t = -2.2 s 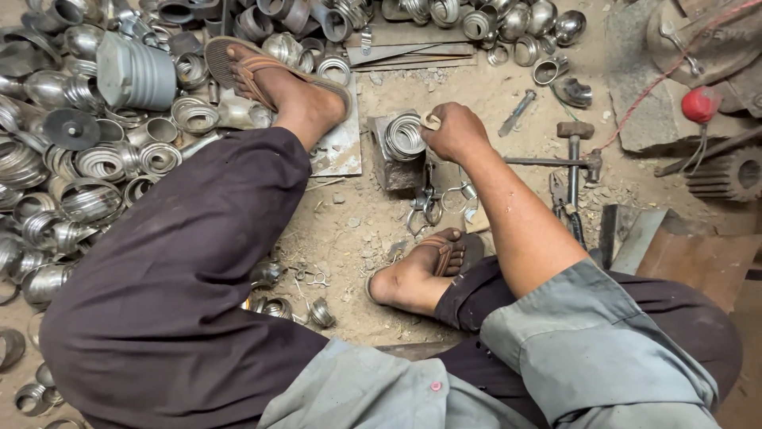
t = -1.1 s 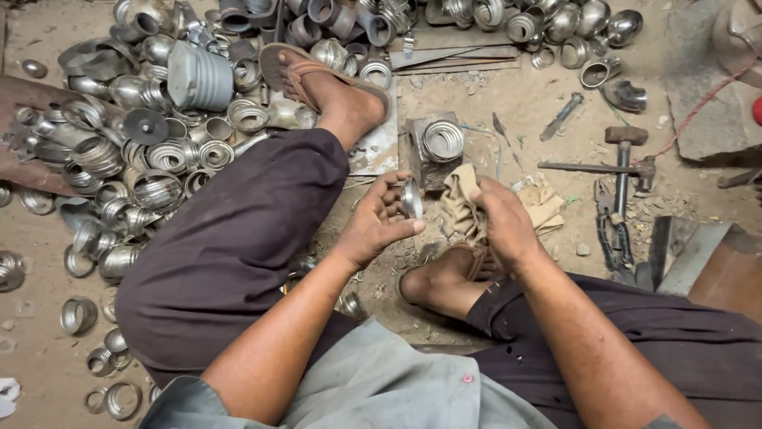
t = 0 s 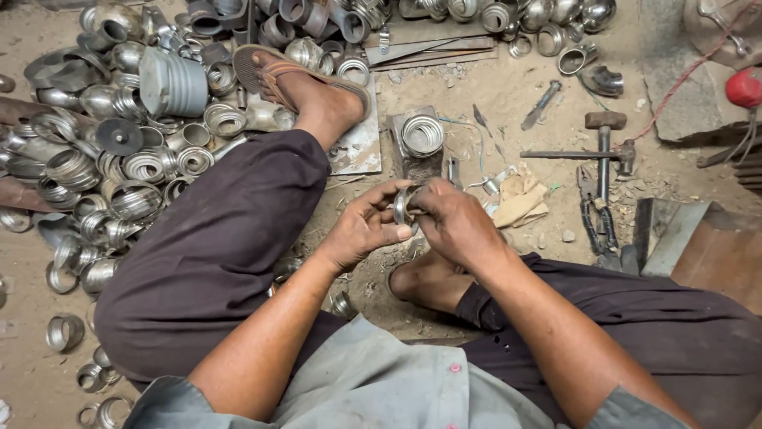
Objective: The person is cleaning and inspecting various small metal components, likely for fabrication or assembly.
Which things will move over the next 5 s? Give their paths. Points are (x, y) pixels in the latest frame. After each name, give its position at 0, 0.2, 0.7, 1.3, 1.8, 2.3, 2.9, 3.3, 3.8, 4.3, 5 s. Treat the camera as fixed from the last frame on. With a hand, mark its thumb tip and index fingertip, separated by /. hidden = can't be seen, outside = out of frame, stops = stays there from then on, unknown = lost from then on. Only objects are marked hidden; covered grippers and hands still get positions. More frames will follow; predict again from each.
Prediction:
beige cleaning rag: (421, 205) (430, 236) (422, 205) (428, 201) (397, 199) (414, 188) (438, 209) (428, 202) (395, 197) (437, 190) (441, 188)
threaded steel ring: (405, 206) (407, 211) (395, 203) (406, 217) (410, 218) (414, 218) (393, 193) (390, 190) (381, 187) (383, 199) (391, 203)
left hand: (404, 234)/(410, 186) (407, 242)/(410, 189) (395, 223)/(393, 178) (398, 220)/(407, 196) (402, 219)/(408, 194) (409, 237)/(413, 207) (394, 202)/(390, 173) (378, 185)/(384, 172) (366, 174)/(392, 186) (365, 188)/(399, 176) (379, 188)/(398, 185)
right hand: (421, 216)/(415, 206) (423, 226)/(414, 219) (434, 219)/(419, 214) (420, 201)/(415, 183) (418, 223)/(401, 206) (431, 205)/(412, 195) (438, 199)/(426, 185) (434, 194)/(425, 181) (404, 223)/(397, 211) (444, 186)/(441, 176) (451, 176)/(445, 163)

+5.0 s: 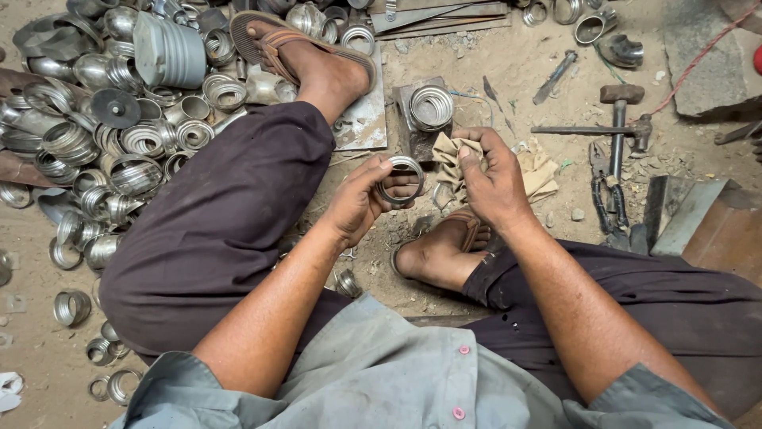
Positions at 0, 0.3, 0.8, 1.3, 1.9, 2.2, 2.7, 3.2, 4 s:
beige cleaning rag: (451, 164) (455, 160) (446, 175) (447, 189) (449, 190) (448, 191) (449, 190) (460, 172) (450, 160)
threaded steel ring: (399, 180) (405, 183) (410, 183) (421, 190) (415, 176) (419, 185) (416, 176) (420, 182) (419, 184)
left hand: (387, 164)/(405, 161) (391, 167)/(408, 165) (395, 169)/(411, 164) (417, 190)/(419, 165) (401, 174)/(408, 170) (413, 183)/(412, 161) (399, 169)/(407, 167) (399, 177)/(414, 177) (402, 177)/(411, 184)
right hand: (462, 151)/(456, 138) (465, 150)/(458, 135) (449, 162)/(441, 149) (435, 175)/(429, 166) (437, 174)/(432, 159) (436, 176)/(431, 163) (436, 174)/(433, 159) (456, 159)/(457, 149) (445, 160)/(444, 150)

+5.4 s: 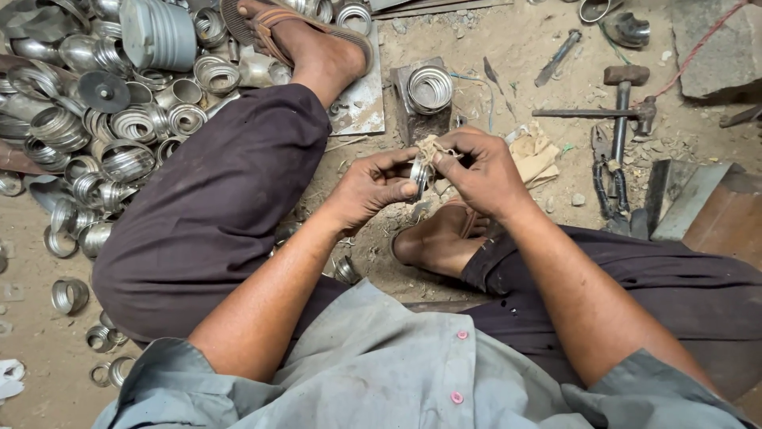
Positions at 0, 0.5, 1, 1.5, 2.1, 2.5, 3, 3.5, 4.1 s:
beige cleaning rag: (433, 155) (416, 163) (433, 153) (433, 153) (438, 165) (428, 170) (414, 175) (417, 167) (454, 154)
threaded steel ring: (420, 174) (407, 162) (392, 150) (421, 166) (395, 144) (403, 149) (394, 145) (392, 148) (397, 156)
left hand: (412, 186)/(418, 152) (392, 159)/(410, 151) (372, 137)/(398, 139) (412, 180)/(419, 143) (369, 136)/(398, 125) (386, 148)/(399, 128) (391, 150)/(385, 128) (383, 148)/(386, 142) (377, 146)/(404, 131)
right hand: (436, 161)/(430, 151) (423, 192)/(406, 176) (438, 180)/(430, 168) (439, 160)/(433, 146) (454, 147)/(451, 144) (433, 160)/(430, 149) (420, 169)/(420, 157) (423, 174)/(418, 160) (468, 155)/(459, 124)

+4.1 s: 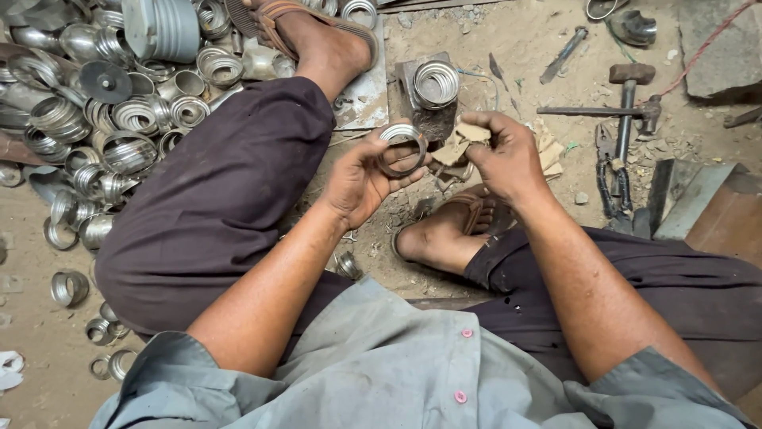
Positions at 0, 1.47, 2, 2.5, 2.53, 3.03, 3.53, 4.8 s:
beige cleaning rag: (457, 149) (450, 194) (580, 99) hidden hidden hidden hidden hidden
threaded steel ring: (400, 150) (422, 174) hidden hidden hidden hidden hidden hidden
threaded steel ring: (436, 83) (436, 83) (436, 83) (436, 83) (436, 83) (435, 81) (446, 70) (398, 145)
left hand: (380, 139)/(407, 124) (415, 176)/(427, 156) (421, 178)/(415, 154) (422, 180)/(416, 158) (422, 180)/(416, 159) (423, 184)/(416, 164) (420, 179)/(413, 149) (386, 150)/(410, 151)
right hand: (471, 151)/(463, 119) (434, 181)/(437, 164) (578, 70)/(573, 76) (447, 88)/(474, 51) (439, 98)/(473, 50) (436, 117)/(451, 62) (442, 116)/(459, 59) outside

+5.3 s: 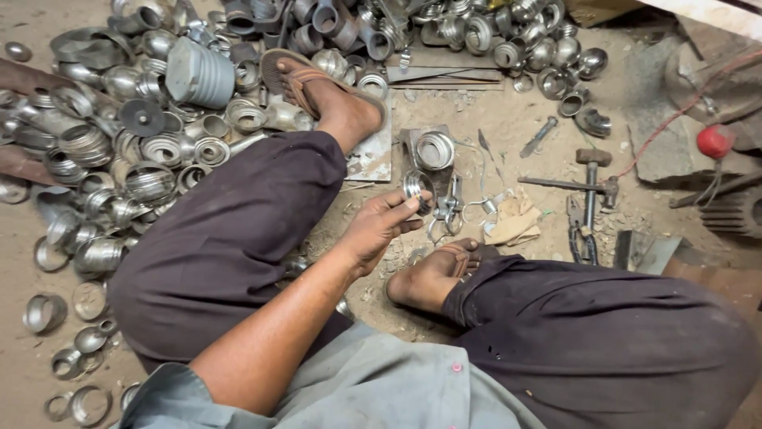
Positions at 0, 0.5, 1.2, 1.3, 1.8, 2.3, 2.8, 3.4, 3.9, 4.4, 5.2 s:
beige cleaning rag: hidden hidden (430, 185) (407, 192) (441, 213) (461, 194) (437, 182) (446, 202) (431, 197) (418, 207) (394, 199)
threaded steel ring: (418, 192) (418, 198) (424, 189) (425, 187) (429, 180) (430, 193) (426, 193) (424, 198) (414, 180) (386, 193) (387, 225)
left hand: (414, 202)/(428, 196) (412, 204)/(426, 201) (421, 217)/(426, 209) (416, 217)/(421, 209) (418, 204)/(425, 200) (416, 207)/(417, 199) (419, 216)/(417, 212) (408, 204)/(413, 198) (394, 189)/(400, 186) (366, 169)/(393, 168) (375, 183)/(402, 196)

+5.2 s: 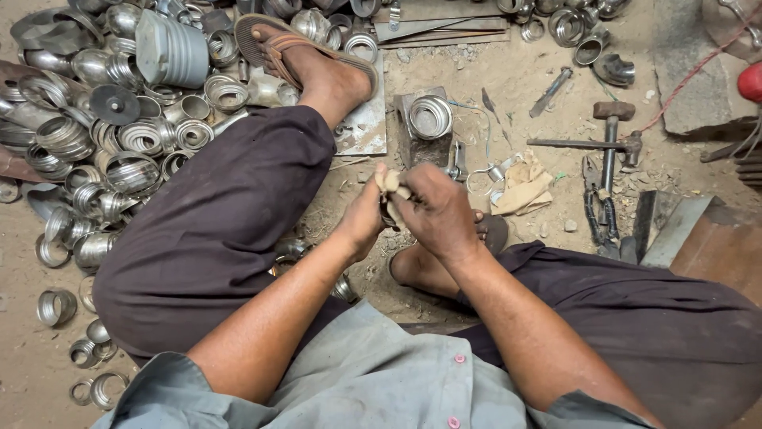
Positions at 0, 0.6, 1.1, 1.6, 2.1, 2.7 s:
beige cleaning rag: (392, 185) (404, 192) (407, 194) (389, 217) (399, 181) (429, 172)
threaded steel ring: (388, 211) (390, 202) (391, 193) (390, 177) (381, 184) (393, 191)
left hand: (375, 166)/(405, 178) (378, 166)/(407, 175) (379, 160)/(406, 172) (368, 159)/(397, 168) (352, 146)/(388, 155) (376, 159)/(409, 164)
right hand: (391, 198)/(398, 185) (405, 188)/(404, 185) (422, 190)/(400, 185) (396, 214)/(383, 198) (414, 194)/(411, 178) (431, 171)/(435, 157)

